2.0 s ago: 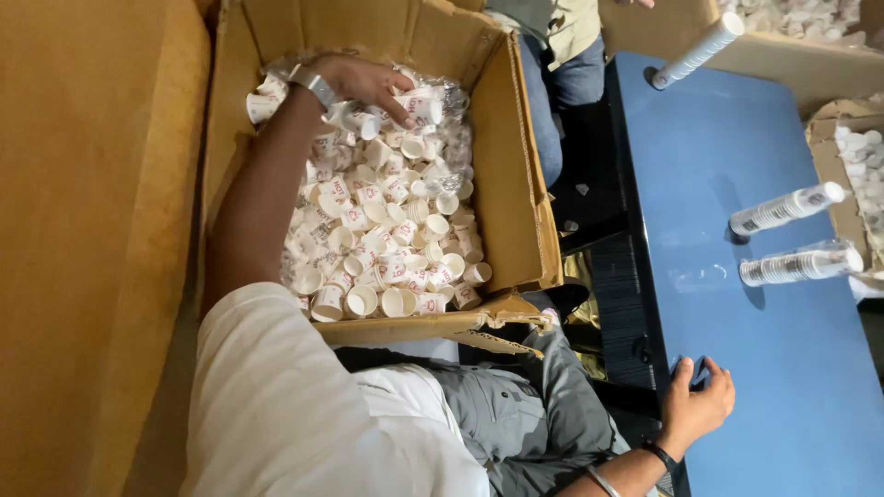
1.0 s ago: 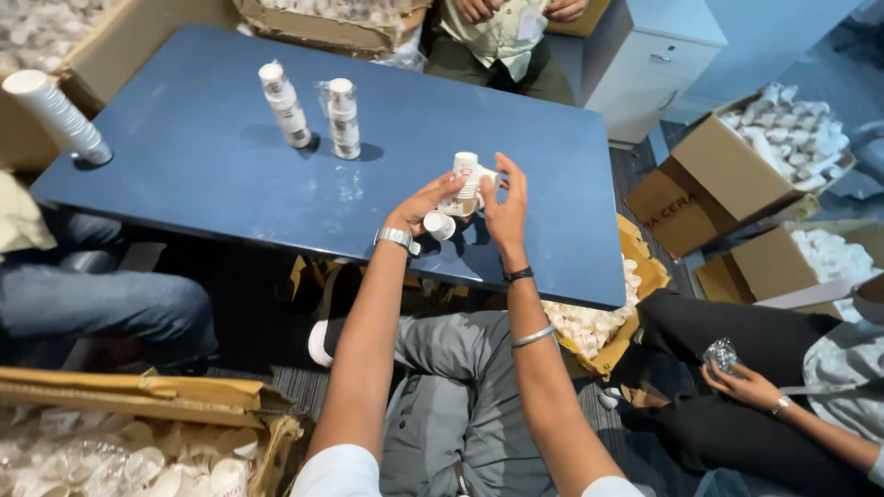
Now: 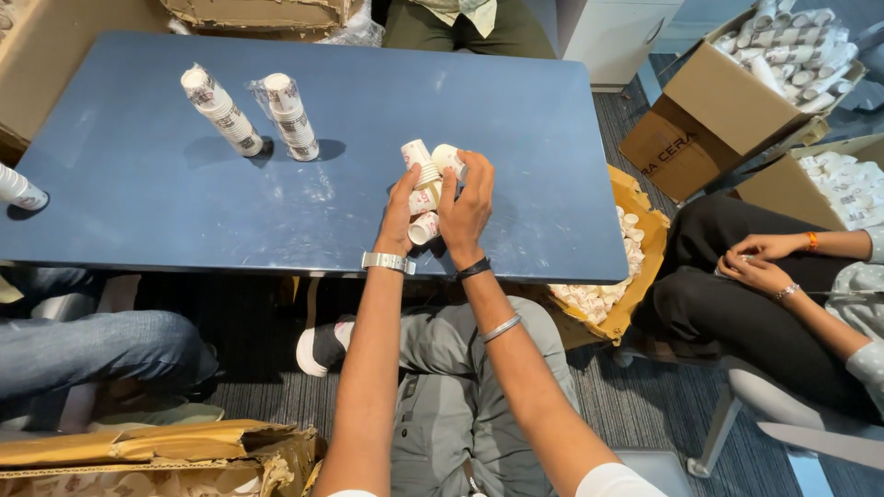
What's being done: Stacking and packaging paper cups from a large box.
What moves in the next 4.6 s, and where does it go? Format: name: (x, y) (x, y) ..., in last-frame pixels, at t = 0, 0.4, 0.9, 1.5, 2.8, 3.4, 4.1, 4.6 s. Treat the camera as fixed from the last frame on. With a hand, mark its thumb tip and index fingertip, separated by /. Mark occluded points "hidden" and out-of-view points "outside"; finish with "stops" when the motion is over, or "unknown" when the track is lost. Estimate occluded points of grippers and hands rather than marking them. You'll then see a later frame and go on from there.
bunch of white paper cups: (428, 185) (427, 193) (415, 187) (409, 194) (417, 199) (417, 200) (407, 201) (407, 201)
white paper cup: hidden (464, 172) (477, 168) (498, 193) (486, 209) stops
white paper cup: hidden hidden hidden hidden (443, 191) (443, 200) (507, 181) (481, 204)
left hand: (414, 166)/(432, 169) (417, 171)/(433, 177) (398, 163)/(426, 165) (378, 174)/(413, 169) (396, 180)/(420, 178) (405, 183)/(422, 176) (384, 185)/(406, 178) (383, 185)/(407, 178)
right hand: (448, 169)/(463, 153) (448, 173)/(460, 159) (471, 163)/(478, 149) (485, 202)/(487, 170) (451, 204)/(455, 194) (433, 216)/(451, 206) (519, 191)/(516, 185) (484, 214)/(479, 197)

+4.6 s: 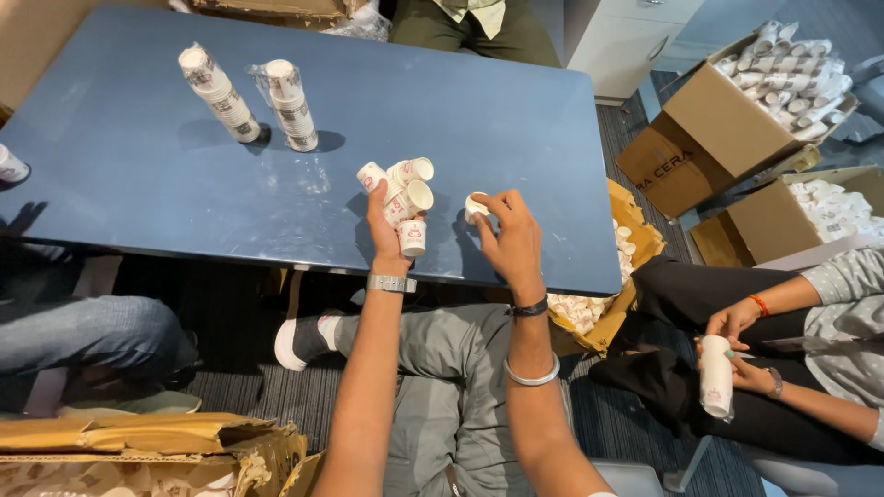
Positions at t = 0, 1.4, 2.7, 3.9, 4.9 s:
white paper cup: (412, 237) (413, 239) (467, 200) hidden hidden
left hand: (379, 179)/(404, 174) (383, 181)/(410, 190) (384, 180)/(413, 180) (386, 182)/(411, 189) (410, 189)/(423, 180)
right hand: (478, 215)/(474, 198) (411, 242)/(417, 223) (473, 204)/(475, 190) (461, 206)/(480, 176) (443, 185)/(431, 163)

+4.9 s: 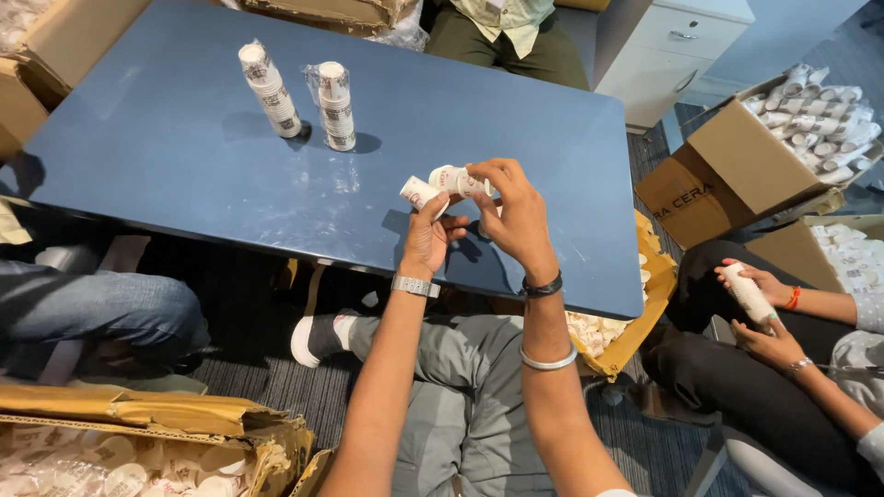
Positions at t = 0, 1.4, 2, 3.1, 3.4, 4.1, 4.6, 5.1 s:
bunch of white paper cups: (435, 189) (426, 190) (437, 194) (452, 206) stops
short stack of white paper cups: hidden (443, 177) (465, 188) (479, 204) (482, 204) stops
left hand: (441, 195)/(453, 187) (434, 193)/(440, 189) (444, 201)/(445, 204) (450, 208)/(460, 203) (448, 207)/(458, 200) (463, 211)/(463, 208) (460, 220)/(469, 212) (463, 220)/(474, 207)
right hand: (477, 193)/(468, 171) (486, 227)/(499, 218) (472, 204)/(482, 177) (473, 216)/(483, 183) (475, 219)/(485, 189) (476, 214)/(485, 191) (479, 218)/(487, 189) (485, 212)/(489, 188)

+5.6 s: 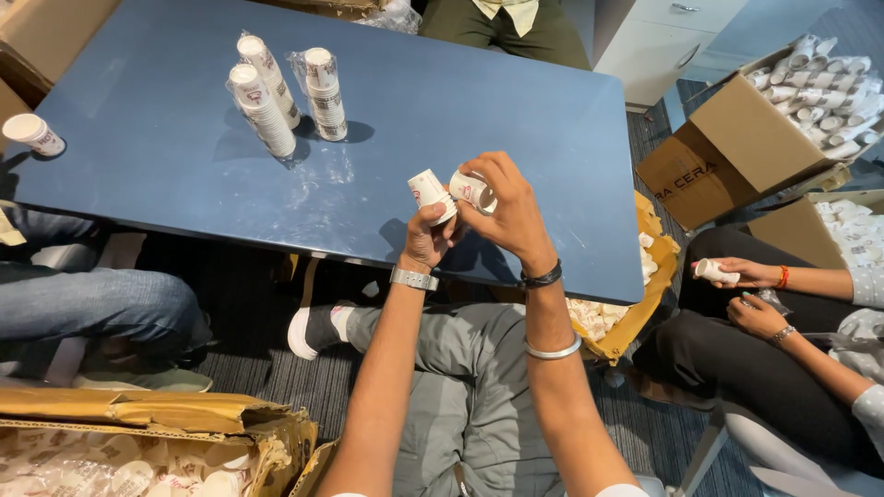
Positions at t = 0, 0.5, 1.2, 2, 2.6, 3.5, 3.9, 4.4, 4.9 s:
bunch of white paper cups: (434, 195) (410, 186) (425, 174) (438, 199) (444, 205) (442, 210) stops
short stack of white paper cups: (472, 191) (478, 190) (455, 164) hidden hidden hidden hidden hidden hidden
left hand: (440, 205)/(460, 193) (413, 181)/(438, 176) (414, 185)/(430, 169) (442, 185)/(456, 179) (436, 186)/(461, 196) (417, 177)/(445, 196) (417, 173)/(458, 197) stops
right hand: (464, 199)/(468, 168) (468, 204)/(472, 174) (450, 180)/(462, 169) (448, 201)/(451, 192) (458, 205)/(456, 195) (461, 208)/(457, 200) (509, 189)/(508, 185) (459, 216)/(454, 206) (504, 193)/(502, 189)

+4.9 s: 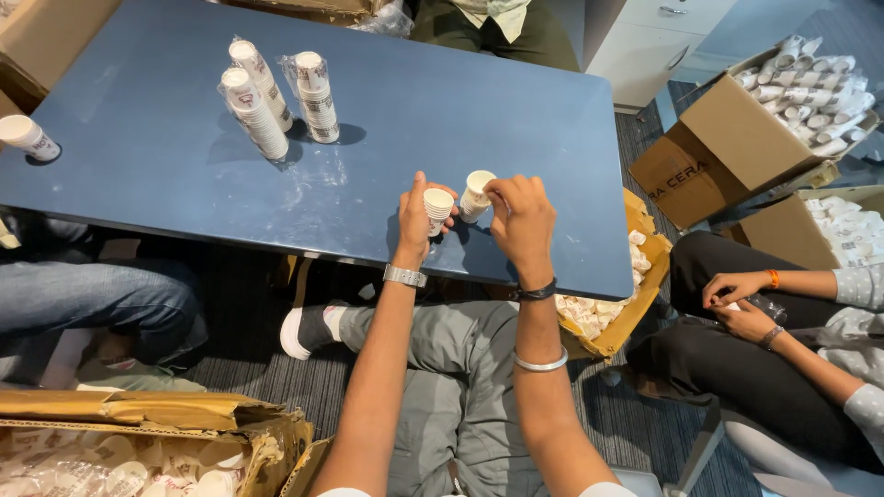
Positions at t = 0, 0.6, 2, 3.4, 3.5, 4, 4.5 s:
right hand: (497, 188)/(495, 184) (453, 212)/(451, 207) (485, 199)/(482, 193) (494, 182)/(494, 175) (488, 198)/(484, 189) (452, 213)/(447, 204) (505, 182)/(503, 175)

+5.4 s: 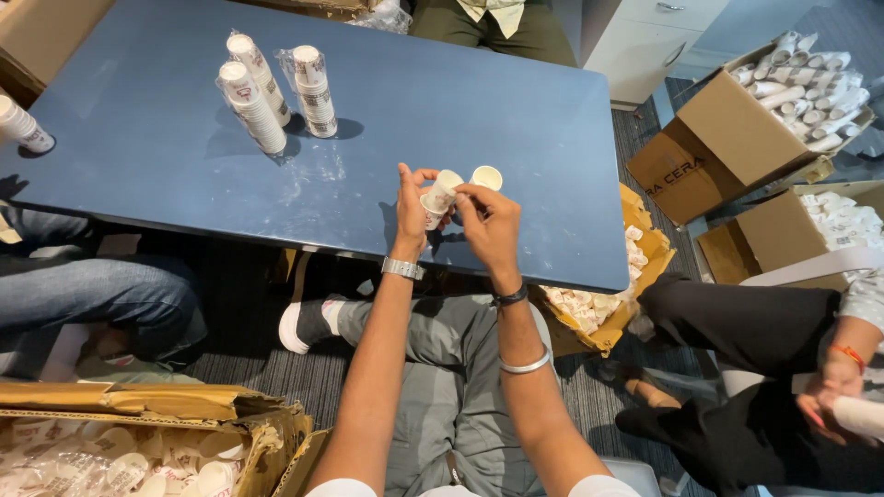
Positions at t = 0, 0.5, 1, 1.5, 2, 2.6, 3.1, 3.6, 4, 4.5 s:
white paper cup: hidden hidden hidden hidden (434, 206) (461, 175) (485, 172) stops
left hand: (400, 164)/(443, 178) (416, 166)/(448, 201) (412, 165)/(448, 196) (413, 166)/(447, 193) (408, 164)/(444, 184) (389, 168)/(441, 174) (391, 168)/(443, 176) (421, 170)/(457, 195) (182, 352)/(189, 345) outside
right hand: (456, 199)/(453, 192) (450, 205)/(446, 200) (494, 190)/(492, 182) (447, 213)/(444, 204) (495, 182)/(492, 168) (469, 198)/(464, 187) (506, 190)/(512, 157) (518, 202)/(529, 192) (515, 211)/(522, 196) (484, 223)/(485, 212)

